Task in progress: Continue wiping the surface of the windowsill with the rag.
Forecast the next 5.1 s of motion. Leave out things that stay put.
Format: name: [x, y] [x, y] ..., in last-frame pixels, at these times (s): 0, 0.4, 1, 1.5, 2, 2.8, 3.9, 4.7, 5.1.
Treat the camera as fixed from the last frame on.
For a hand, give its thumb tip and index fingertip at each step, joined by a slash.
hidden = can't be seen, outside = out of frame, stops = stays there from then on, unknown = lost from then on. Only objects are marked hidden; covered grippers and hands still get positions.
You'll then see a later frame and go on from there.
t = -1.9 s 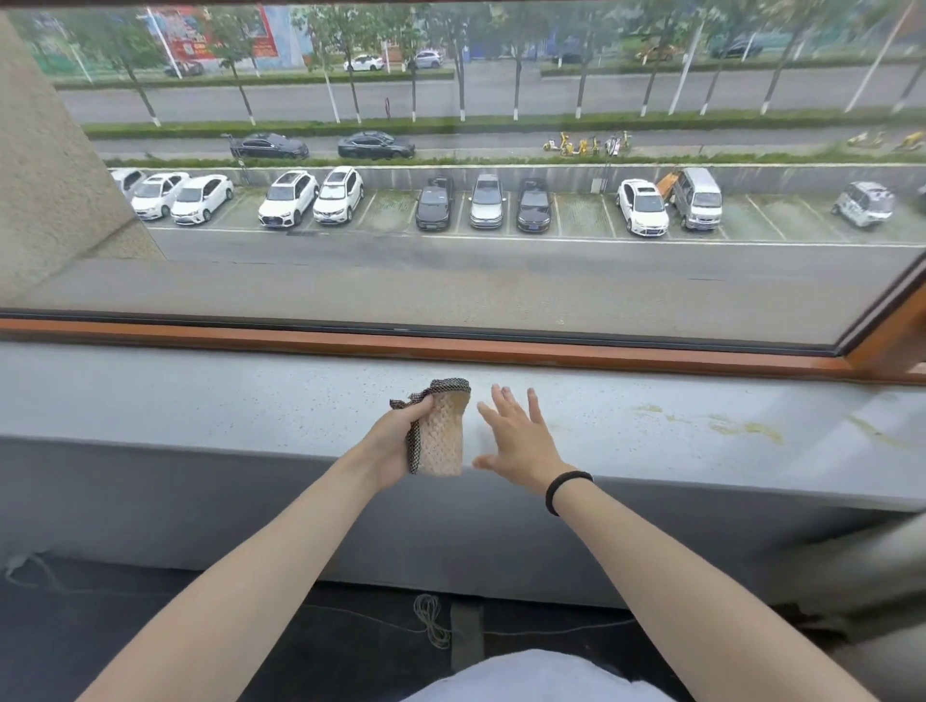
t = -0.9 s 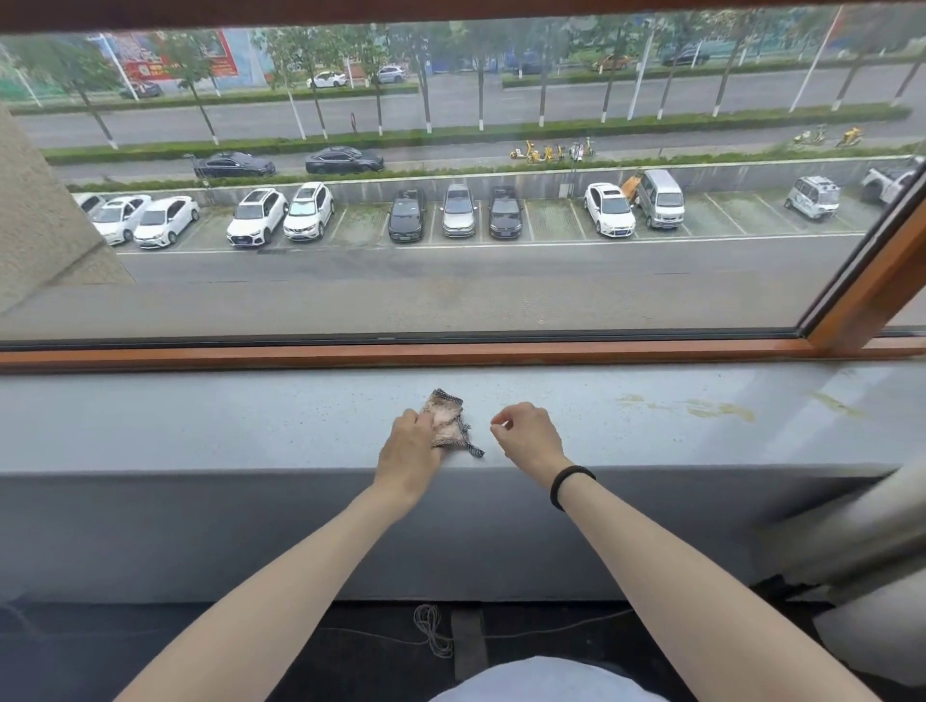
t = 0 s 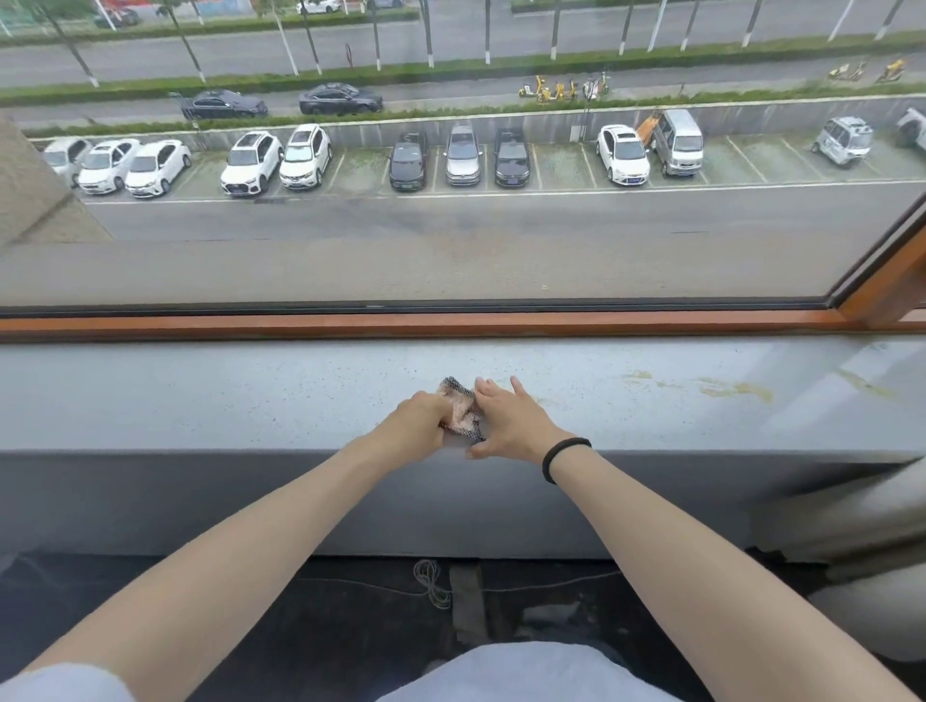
pink rag with dark trim: [460, 411] [460, 418] [467, 390] [446, 373] [445, 404] [452, 369] [455, 327] [441, 327] [430, 377]
left hand: [426, 426]/[432, 434] [430, 438]/[430, 444] [433, 396]/[453, 399] [412, 393]/[428, 396] [412, 426]/[417, 431] [408, 371]/[427, 375] [421, 333]/[441, 331] [404, 328]/[429, 321] [385, 393]/[412, 377]
right hand: [463, 453]/[474, 392] [463, 452]/[472, 393] [463, 443]/[470, 372] [465, 439]/[475, 382] [466, 435]/[477, 375] [465, 433]/[473, 359] [466, 425]/[472, 357] [466, 427]/[474, 361] [461, 432]/[469, 366]

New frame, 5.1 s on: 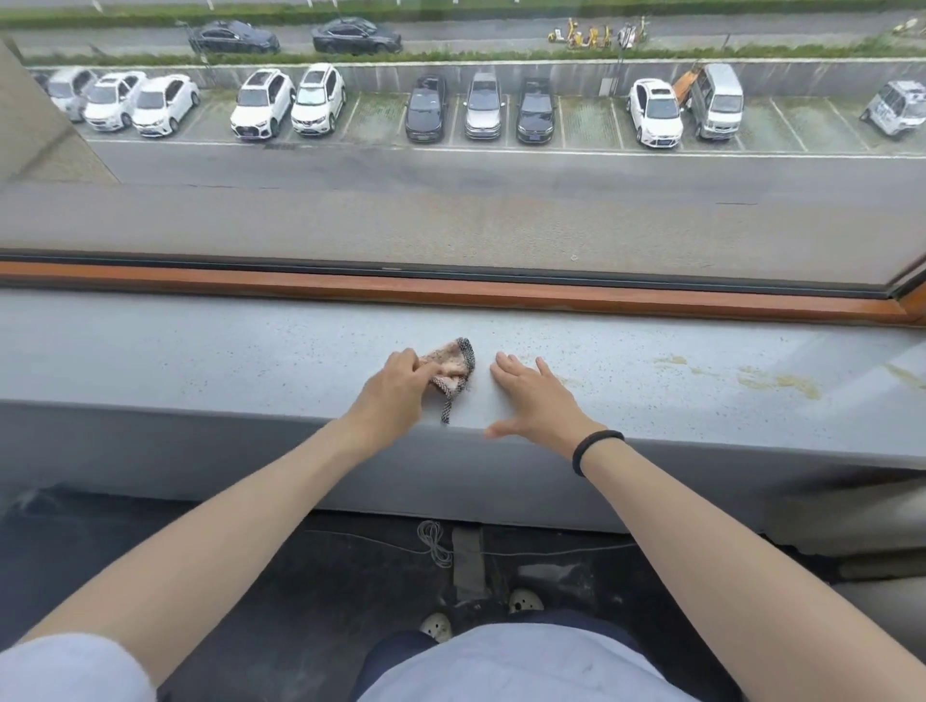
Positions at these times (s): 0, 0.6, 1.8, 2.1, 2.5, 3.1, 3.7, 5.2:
pink rag with dark trim: [450, 368] [335, 372] [499, 364] [513, 376] [507, 355] [579, 284] [569, 290] [306, 335]
left hand: [403, 383]/[431, 367] [303, 401]/[320, 364] [455, 363]/[500, 352] [468, 376]/[514, 361] [469, 354]/[511, 340] [542, 279]/[570, 270] [539, 275]/[563, 276] [269, 336]/[292, 324]
right hand: [481, 430]/[492, 358] [491, 434]/[502, 364] [631, 362]/[622, 362] [615, 341]/[599, 295] [608, 328]/[599, 288] [621, 319]/[603, 282] [610, 319]/[601, 279] [566, 380]/[570, 334]

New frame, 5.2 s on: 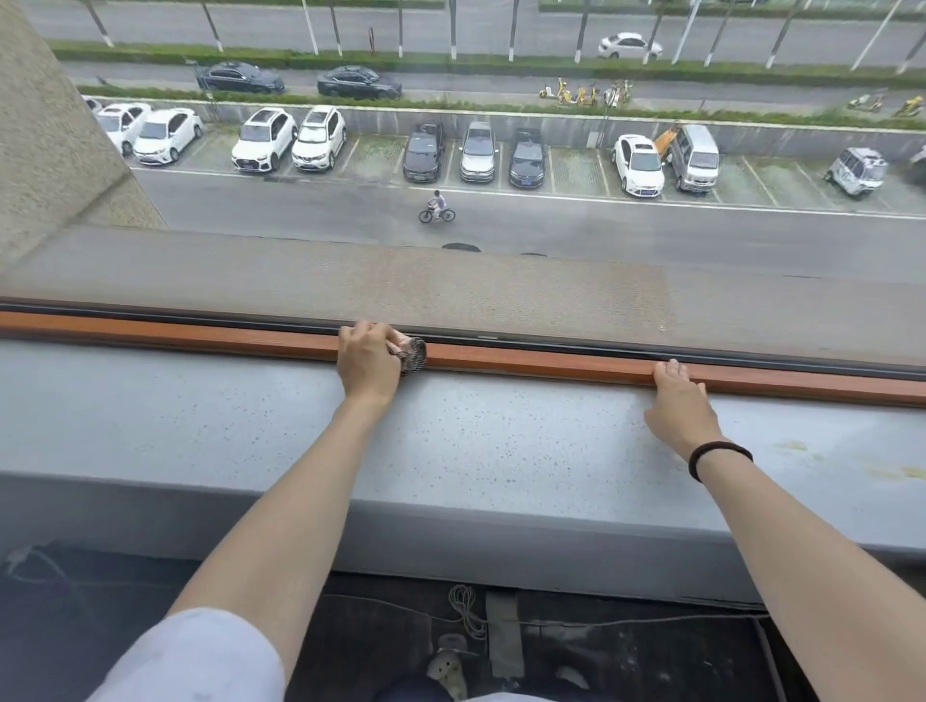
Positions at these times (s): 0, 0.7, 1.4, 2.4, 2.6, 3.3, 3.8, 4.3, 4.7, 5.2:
pink rag with dark trim: [408, 353] [626, 361] [655, 357] [638, 336] [622, 350] [651, 355] [623, 362] [627, 408] [609, 407] [621, 412]
left hand: [374, 353]/[394, 342] [604, 358]/[612, 343] [617, 365]/[642, 351] [617, 335]/[632, 327] [602, 344]/[624, 336] [617, 350]/[635, 344] [596, 360]/[604, 359] [609, 401]/[630, 406] [577, 395]/[613, 396] [592, 405]/[628, 400]
right hand: [666, 404]/[664, 360] [694, 391]/[666, 346] [702, 356]/[678, 308] [692, 343]/[668, 297] [693, 347]/[668, 301] [692, 355]/[670, 311] [695, 364]/[667, 320] [670, 375]/[667, 322] [654, 388]/[667, 320] [659, 406]/[667, 325]

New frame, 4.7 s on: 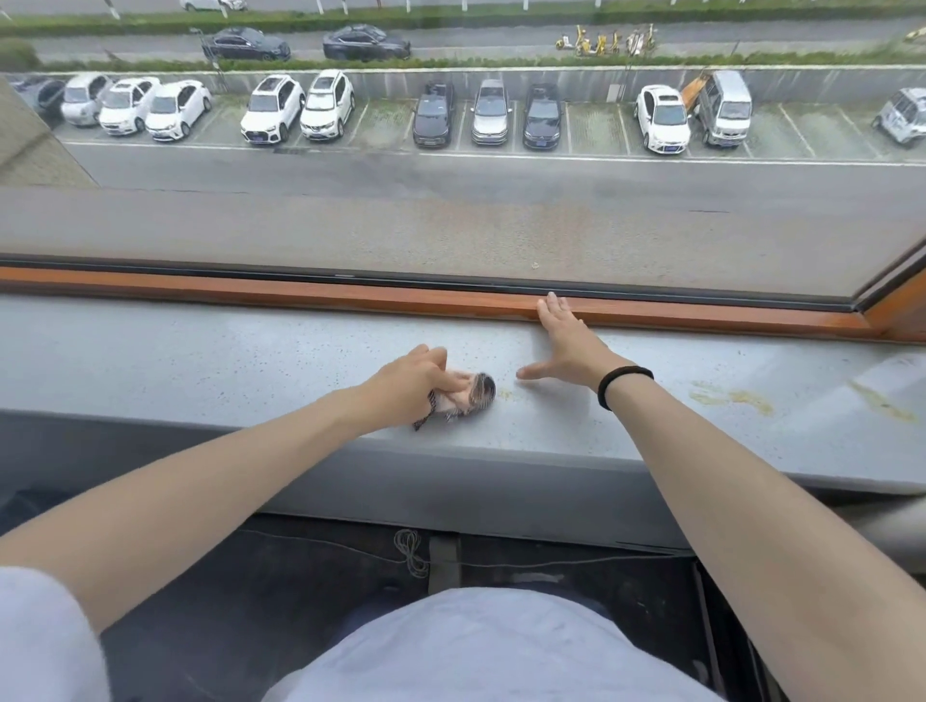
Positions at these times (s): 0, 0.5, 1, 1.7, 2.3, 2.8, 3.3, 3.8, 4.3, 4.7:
pink rag with dark trim: [463, 395] [473, 401] [498, 388] [492, 411] [495, 382] [493, 415] [460, 430] [450, 399] [509, 463] [543, 464]
left hand: [425, 383]/[469, 383] [440, 394]/[484, 387] [464, 382]/[480, 374] [458, 395]/[471, 396] [465, 364]/[487, 363] [454, 405]/[485, 393] [421, 433]/[455, 409] [418, 412]/[432, 391] [466, 473]/[478, 461] [505, 507]/[513, 495]
right hand: [518, 374]/[542, 296] [523, 393]/[543, 302] [525, 401]/[547, 309] [530, 404]/[553, 313] [527, 406]/[550, 315] [528, 404]/[549, 312] [527, 403]/[548, 313] [539, 388]/[574, 313] [577, 436]/[593, 393] [583, 445]/[585, 405]

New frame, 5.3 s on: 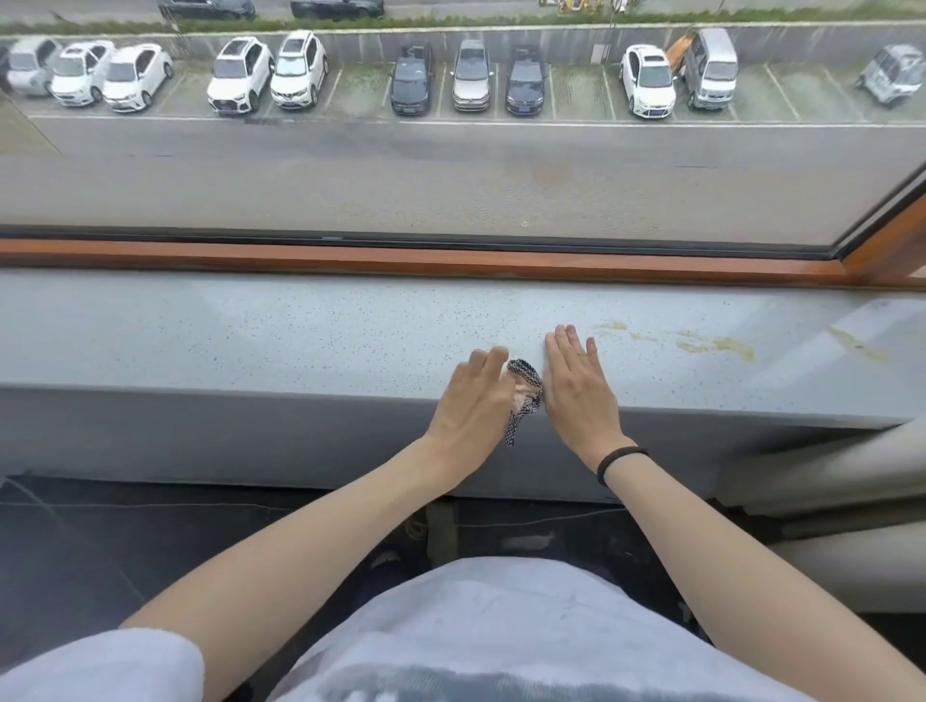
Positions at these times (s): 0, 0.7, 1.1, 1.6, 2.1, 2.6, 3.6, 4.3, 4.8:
pink rag with dark trim: [522, 389] [505, 335] [499, 340] [472, 352] [488, 307] [508, 288] [509, 320] [529, 302] [496, 296]
left hand: [477, 411]/[493, 403] [469, 340]/[491, 345] [466, 338]/[487, 349] [427, 351]/[477, 352] [454, 303]/[489, 302] [487, 284]/[502, 289] [470, 312]/[514, 314] [509, 298]/[540, 292] [484, 303]/[512, 279]
right hand: [553, 366]/[556, 343] [550, 367]/[553, 344] [551, 370]/[554, 346] [550, 368]/[553, 343] [548, 359]/[551, 336] [553, 354]/[557, 331] [551, 357]/[552, 335] [551, 362]/[552, 342] [555, 314]/[547, 289]

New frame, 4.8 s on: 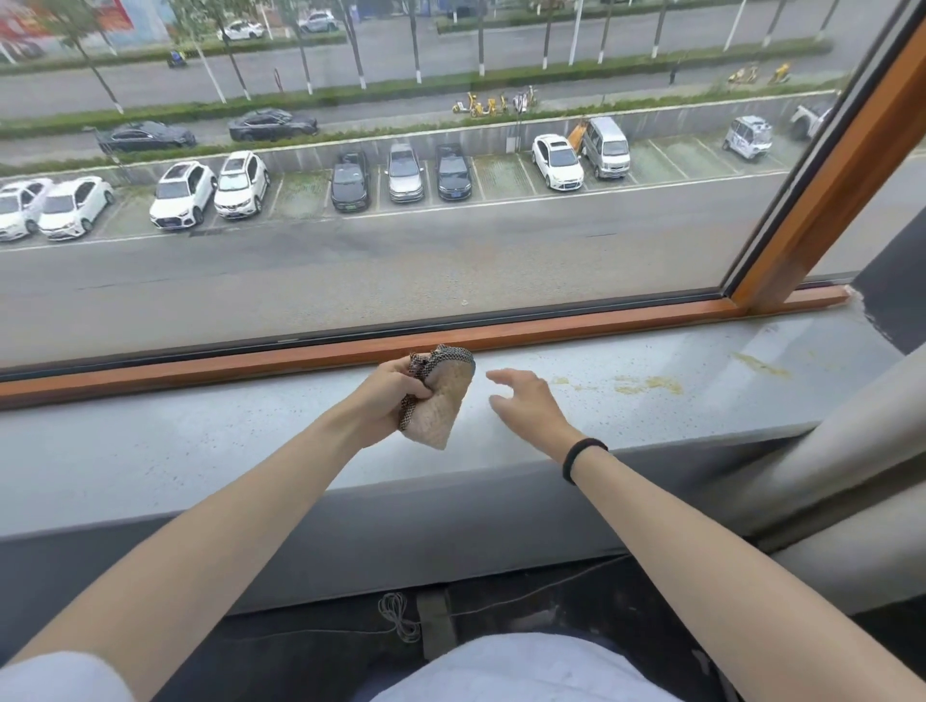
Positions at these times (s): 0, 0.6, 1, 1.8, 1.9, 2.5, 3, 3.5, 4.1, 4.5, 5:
pink rag with dark trim: [438, 394] [445, 410] [470, 408] [441, 429] [438, 429] [455, 393] [488, 404] [471, 411] [502, 417] [510, 397] [529, 418]
left hand: [428, 402]/[450, 376] [437, 412]/[434, 420] [440, 407]/[443, 397] [454, 393]/[440, 353] [454, 392]/[438, 357] [474, 395]/[480, 382] [480, 414]/[508, 406] [453, 417]/[481, 413] [483, 435]/[515, 415] [504, 407]/[528, 391] [504, 430]/[542, 416]
right hand: [498, 400]/[487, 376] [469, 413]/[473, 403] [492, 428]/[492, 430] [493, 410]/[497, 420] [532, 393]/[528, 393] [528, 439]/[526, 389] [520, 440]/[519, 385] [514, 443]/[516, 387] [547, 443]/[558, 373] [553, 441]/[557, 373] [556, 436]/[562, 369]

